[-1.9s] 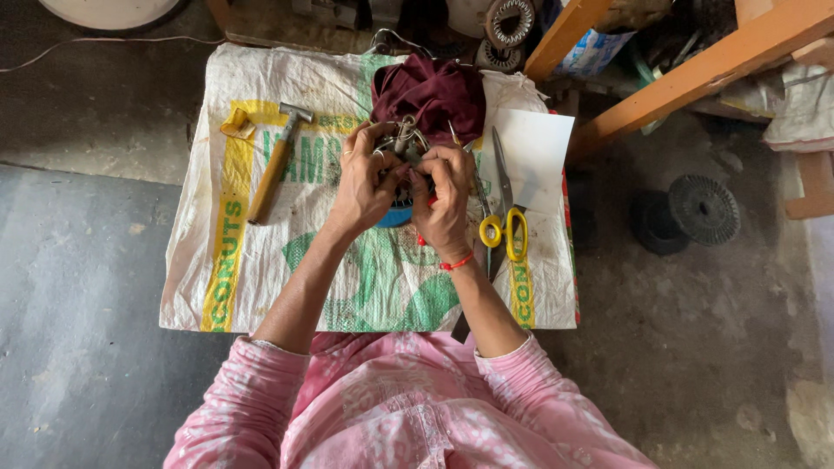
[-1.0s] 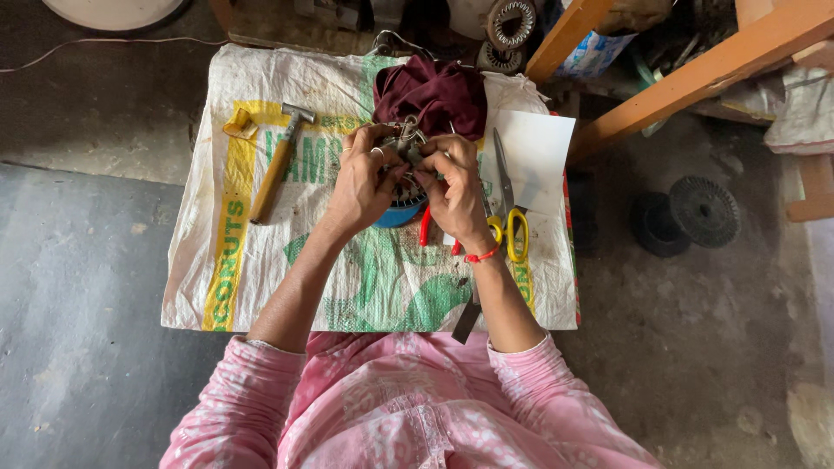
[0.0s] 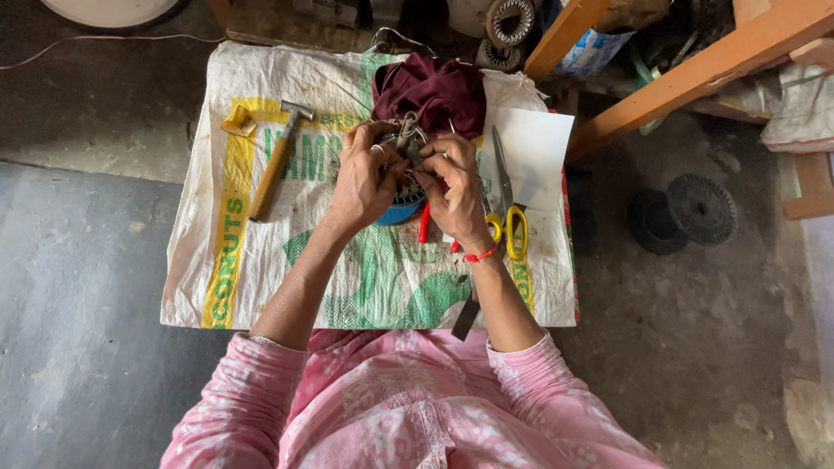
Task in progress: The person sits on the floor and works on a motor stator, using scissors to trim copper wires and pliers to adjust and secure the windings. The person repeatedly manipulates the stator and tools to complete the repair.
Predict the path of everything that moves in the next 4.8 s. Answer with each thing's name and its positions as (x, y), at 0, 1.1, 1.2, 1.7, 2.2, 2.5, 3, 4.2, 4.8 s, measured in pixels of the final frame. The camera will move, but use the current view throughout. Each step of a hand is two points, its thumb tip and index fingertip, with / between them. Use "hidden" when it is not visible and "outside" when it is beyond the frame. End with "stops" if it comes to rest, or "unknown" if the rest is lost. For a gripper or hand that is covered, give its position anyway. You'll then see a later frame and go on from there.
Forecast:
left hand: (400, 169)/(399, 162) (385, 174)/(381, 166) (389, 173)/(383, 170) (384, 167)/(376, 168) (387, 165)/(384, 159) (403, 173)/(397, 161) (403, 173)/(396, 163) (402, 168)/(395, 161) (386, 165)/(378, 164)
right hand: (417, 174)/(421, 172) (398, 172)/(407, 172) (397, 172)/(406, 173) (399, 174)/(409, 174) (415, 177)/(418, 175) (413, 179)/(417, 175) (415, 179)/(415, 176) (415, 173)/(415, 165) (400, 168)/(409, 171)

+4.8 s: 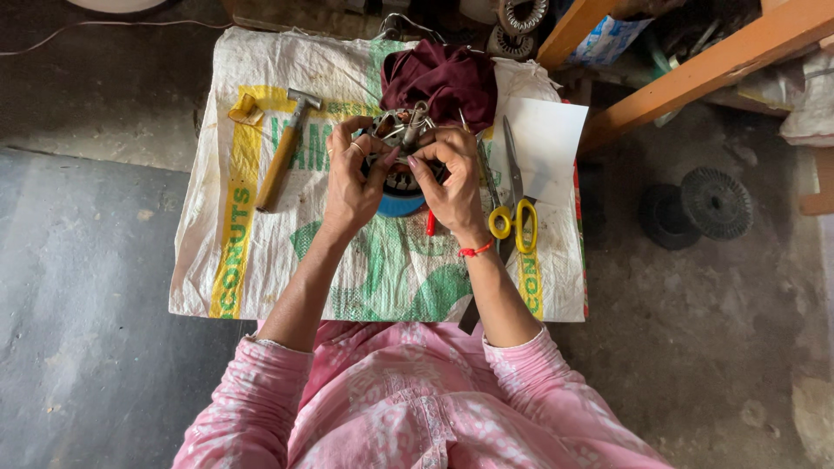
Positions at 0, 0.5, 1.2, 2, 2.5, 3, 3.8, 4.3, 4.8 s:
left hand: (393, 156)/(385, 155) (390, 157)/(384, 159) (393, 159)/(390, 154) (384, 173)/(394, 152) (386, 177)/(396, 159) (394, 186)/(385, 167) (390, 189)/(382, 162) (392, 194)/(385, 169) (391, 196)/(384, 167)
right hand: (408, 159)/(417, 162) (409, 159)/(418, 162) (432, 167)/(427, 162) (419, 167)/(417, 161) (421, 165)/(418, 160) (419, 163)/(417, 160) (403, 170)/(407, 162) (414, 160)/(414, 156) (417, 166)/(419, 162)

